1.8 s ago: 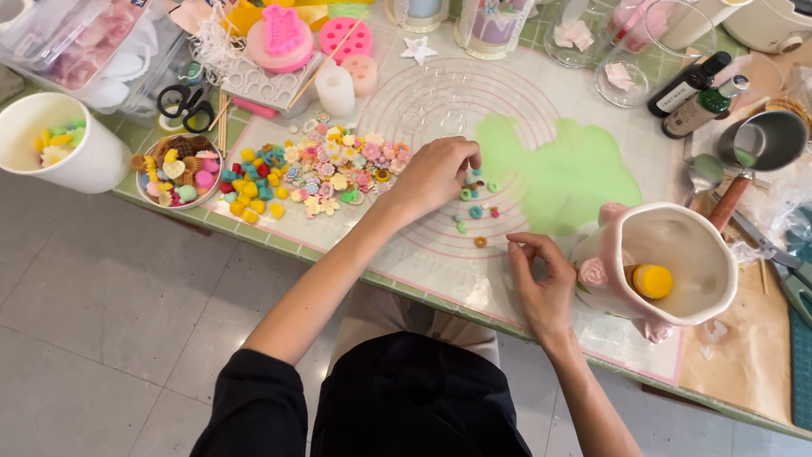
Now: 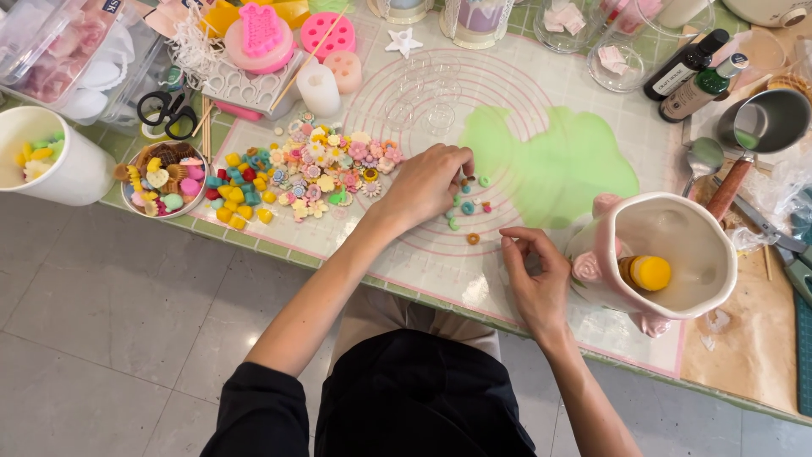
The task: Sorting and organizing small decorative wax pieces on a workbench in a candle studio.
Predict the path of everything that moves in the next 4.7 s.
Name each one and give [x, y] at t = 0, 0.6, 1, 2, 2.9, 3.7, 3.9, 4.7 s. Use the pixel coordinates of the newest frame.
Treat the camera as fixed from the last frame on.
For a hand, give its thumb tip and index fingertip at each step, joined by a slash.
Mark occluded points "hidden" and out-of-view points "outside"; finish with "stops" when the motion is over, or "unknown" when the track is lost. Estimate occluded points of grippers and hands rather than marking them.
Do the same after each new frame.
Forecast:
yellow wax ring: hidden [441, 188] [441, 188] [441, 188] [441, 188] [438, 185] [432, 182] [409, 173]
bunch of brown wax pieces: hidden hidden hidden hidden hidden [340, 221] [257, 200] [110, 163]
left hand: [452, 187]/[464, 176] [439, 153]/[447, 129] [464, 187]/[479, 173] [441, 161]/[448, 156] [431, 154]/[434, 155] [327, 197]/[345, 184] [233, 182]/[254, 162] [85, 134]/[106, 120]
right hand: [505, 242]/[504, 233] [506, 242]/[505, 233] [500, 236]/[500, 222] [488, 217]/[489, 207] [476, 241]/[477, 231] [434, 195]/[439, 182] [440, 190]/[443, 183] [418, 169]/[411, 170]

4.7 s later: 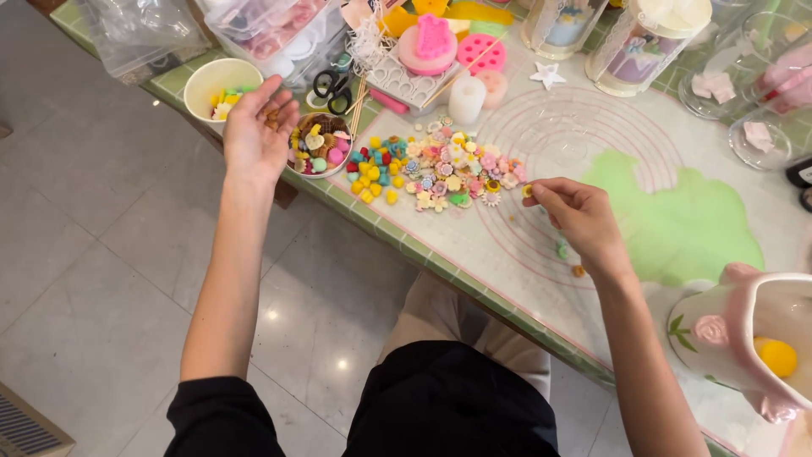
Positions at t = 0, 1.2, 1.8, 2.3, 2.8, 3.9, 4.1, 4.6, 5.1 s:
left hand: [262, 89]/[279, 82] [306, 112]/[314, 102] [458, 166]/[473, 157] [543, 207]/[563, 199] [526, 177]/[544, 166] [541, 208]/[563, 191] [541, 212]/[565, 199] [563, 219]/[585, 205] [571, 220]/[592, 208]
right hand: [540, 190]/[530, 189] [517, 167]/[514, 163] [595, 202]/[586, 187] [634, 285]/[622, 267] [617, 285]/[614, 274] [606, 289]/[610, 278] [607, 288]/[610, 278] [609, 285]/[611, 278] [609, 281]/[612, 273]

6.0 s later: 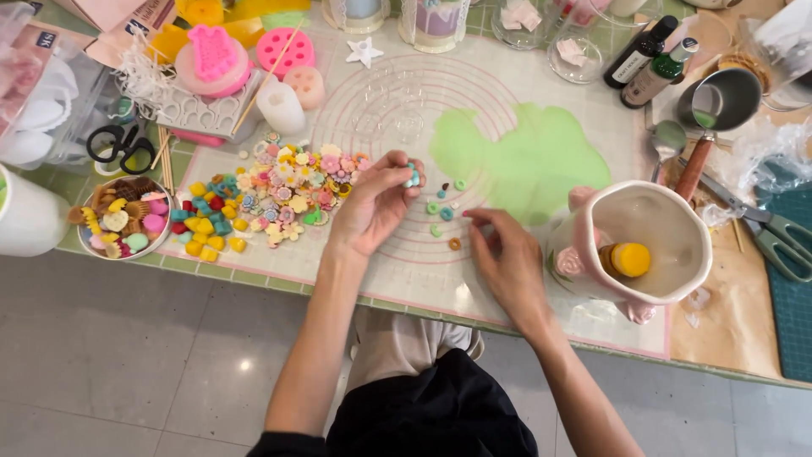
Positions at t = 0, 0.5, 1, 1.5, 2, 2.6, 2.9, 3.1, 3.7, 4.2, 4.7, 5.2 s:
green wax ring: [461, 184] [469, 191] [462, 214] hidden hidden hidden hidden hidden hidden hidden hidden hidden
bunch of blue and green wax pieces: [412, 176] hidden hidden hidden [441, 207] [448, 215] [448, 213] [448, 210] [419, 199] [365, 203] [380, 238] [384, 244]
left hand: [412, 178]/[411, 168] [446, 196]/[439, 195] [439, 190]/[427, 187] [428, 192]/[436, 185] [436, 213]/[448, 204] [439, 228]/[452, 208] [450, 230]/[452, 208] [450, 224]/[451, 202] [417, 185]/[430, 172] [352, 164]/[374, 168] [365, 205]/[383, 204] [364, 224]/[389, 207]
right hand: [473, 231]/[472, 213] [465, 201]/[470, 187] [466, 227]/[466, 210] [466, 229]/[464, 214] [461, 230]/[460, 213] [460, 230]/[458, 214] [466, 223]/[459, 206] [462, 222]/[455, 201] [455, 167]/[439, 153] [470, 246]/[472, 229] [463, 256]/[468, 243] [441, 249]/[440, 225]

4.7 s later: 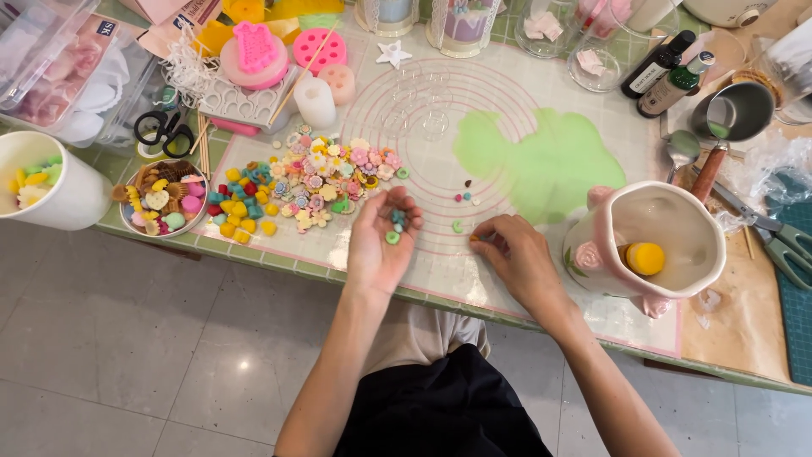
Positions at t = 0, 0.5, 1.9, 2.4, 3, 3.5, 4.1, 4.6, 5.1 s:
bunch of blue and green wax pieces: [396, 226] [399, 232] [369, 226] [384, 230] [394, 230] [422, 222] [333, 225] [340, 228] [347, 232]
left hand: [383, 193]/[400, 193] [381, 213]/[405, 197] [353, 209]/[372, 192] [368, 213]/[389, 198] [381, 211]/[404, 197] [408, 204]/[430, 195] [319, 212]/[329, 189] [324, 217]/[335, 195] [332, 219]/[346, 196]
right hand: [476, 244]/[480, 233] [455, 236]/[455, 214] [475, 182]/[474, 170] [457, 209]/[461, 200] [449, 202]/[454, 194] [436, 204]/[425, 196] [480, 213]/[478, 200] [407, 211]/[404, 201] [397, 213]/[396, 207]

